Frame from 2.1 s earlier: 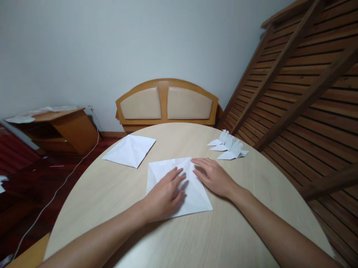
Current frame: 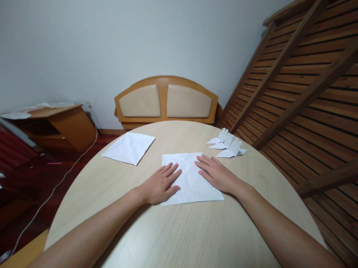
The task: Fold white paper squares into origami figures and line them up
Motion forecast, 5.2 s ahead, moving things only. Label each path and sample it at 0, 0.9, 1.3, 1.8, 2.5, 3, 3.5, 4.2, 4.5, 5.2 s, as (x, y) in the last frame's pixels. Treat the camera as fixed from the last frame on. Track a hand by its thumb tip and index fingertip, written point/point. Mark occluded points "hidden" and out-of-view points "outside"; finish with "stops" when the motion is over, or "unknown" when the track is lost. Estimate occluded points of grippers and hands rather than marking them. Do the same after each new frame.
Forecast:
white paper square: (189, 177) (185, 171) (185, 162) (188, 167) (185, 175) (185, 176) (187, 175) (187, 167) (185, 161) (186, 168)
left hand: (179, 188)/(182, 171) (164, 182)/(173, 180) (165, 164)/(163, 172) (171, 173)/(172, 155) (181, 189)/(183, 172) (183, 195)/(184, 172) (180, 198)/(184, 174) (178, 181)/(177, 179) (178, 177)/(175, 159) (180, 164)/(175, 168)
right hand: (198, 173)/(193, 164) (197, 193)/(188, 173) (206, 171)/(198, 162) (202, 165)/(203, 149) (187, 180)/(187, 164) (187, 183)/(183, 166) (191, 189)/(184, 172) (193, 178)/(186, 177) (199, 163)/(193, 163) (194, 165)/(193, 154)

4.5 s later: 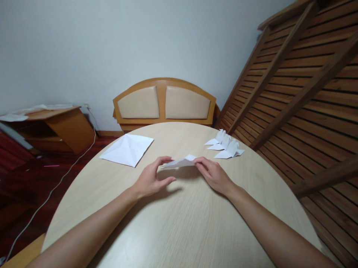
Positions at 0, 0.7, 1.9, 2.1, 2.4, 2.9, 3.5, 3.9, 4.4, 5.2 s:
white paper square: (182, 162) (182, 169) (183, 171) (183, 172) (183, 172) (182, 172) (185, 167) (180, 166) (185, 165) (184, 172)
left hand: (175, 178)/(172, 160) (177, 166)/(172, 170) (171, 166)/(174, 165) (173, 170)/(175, 170) (176, 176)/(181, 175) (172, 169)/(174, 171) (173, 169)/(176, 169) (176, 175)/(175, 156) (170, 173)/(173, 170) (172, 193)/(183, 185)
right hand: (196, 164)/(190, 164) (191, 166)/(190, 156) (194, 164)/(191, 164) (192, 168)/(191, 169) (184, 176)/(183, 176) (194, 167)/(193, 167) (192, 170)/(191, 169) (191, 178)/(188, 180) (194, 176)/(191, 179) (192, 181)/(186, 182)

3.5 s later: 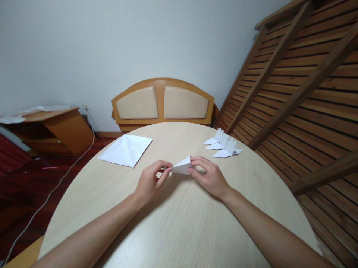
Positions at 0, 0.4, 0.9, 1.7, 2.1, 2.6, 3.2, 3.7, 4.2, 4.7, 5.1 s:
left hand: (170, 169)/(173, 169) (174, 174)/(173, 156) (167, 173)/(171, 169) (170, 192)/(181, 184) (172, 176)/(168, 184) (170, 176)/(168, 172) (174, 183)/(179, 173) (172, 178)/(178, 175) (172, 176)/(176, 173) (171, 177)/(178, 175) (171, 169)/(173, 171)
right hand: (189, 169)/(188, 168) (189, 177)/(186, 179) (192, 175)/(189, 178) (189, 181)/(183, 181) (186, 176)/(186, 178) (186, 176)/(188, 177) (185, 180)/(178, 174) (184, 176)/(180, 176) (190, 173)/(184, 172) (185, 178)/(181, 177) (194, 165)/(196, 156)

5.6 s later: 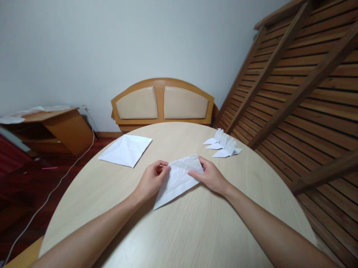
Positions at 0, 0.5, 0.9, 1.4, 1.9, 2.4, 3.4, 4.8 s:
white paper square: (179, 179) (175, 184) (174, 183) (174, 186) (176, 192) (173, 184) (172, 190) (180, 177)
left hand: (172, 167)/(170, 168) (169, 167)/(167, 169) (169, 164)/(167, 168) (173, 166)/(170, 170) (177, 171)/(174, 176) (169, 166)/(166, 170) (171, 169)/(170, 167) (176, 178)/(177, 175)
right hand: (188, 172)/(188, 165) (190, 171)/(185, 170) (195, 175)/(183, 173) (192, 180)/(181, 175) (183, 175)/(188, 185) (192, 167)/(202, 179) (184, 200)/(175, 182) (186, 179)/(181, 173)

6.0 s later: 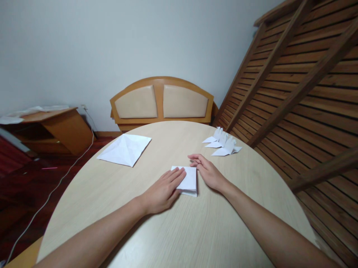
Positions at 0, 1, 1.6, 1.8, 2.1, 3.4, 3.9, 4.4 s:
white paper square: (185, 180) (181, 179) (180, 179) (181, 176) (180, 176) (180, 174) (180, 175) (179, 169)
left hand: (181, 192)/(189, 173) (180, 191)/(179, 169) (181, 191)/(178, 169) (177, 185)/(176, 168) (171, 181)/(175, 168) (175, 183)/(176, 182) (173, 180)/(176, 170) (174, 176)/(178, 172)
right hand: (196, 163)/(189, 158) (180, 187)/(180, 165) (183, 182)/(182, 164) (187, 176)/(181, 163) (187, 179)/(178, 169) (185, 177)/(183, 180) (186, 174)/(181, 173) (177, 195)/(172, 173)

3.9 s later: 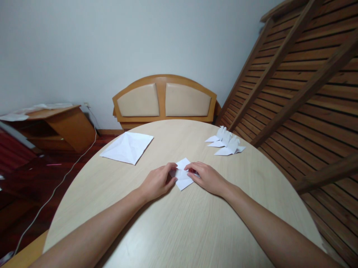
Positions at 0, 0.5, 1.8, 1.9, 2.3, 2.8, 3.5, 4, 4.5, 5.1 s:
white paper square: (182, 173) (181, 167) (183, 172) (182, 172) (183, 174) (185, 176) (188, 178) stops
left hand: (176, 179)/(178, 169) (176, 175)/(181, 171) (179, 181)/(181, 176) (179, 182)/(181, 175) (178, 188)/(181, 173) (180, 193)/(185, 176) (181, 190)/(188, 177) (181, 189)/(190, 180) (182, 190)/(190, 179) (182, 193)/(189, 180)
right hand: (189, 173)/(184, 172) (180, 195)/(175, 172) unknown

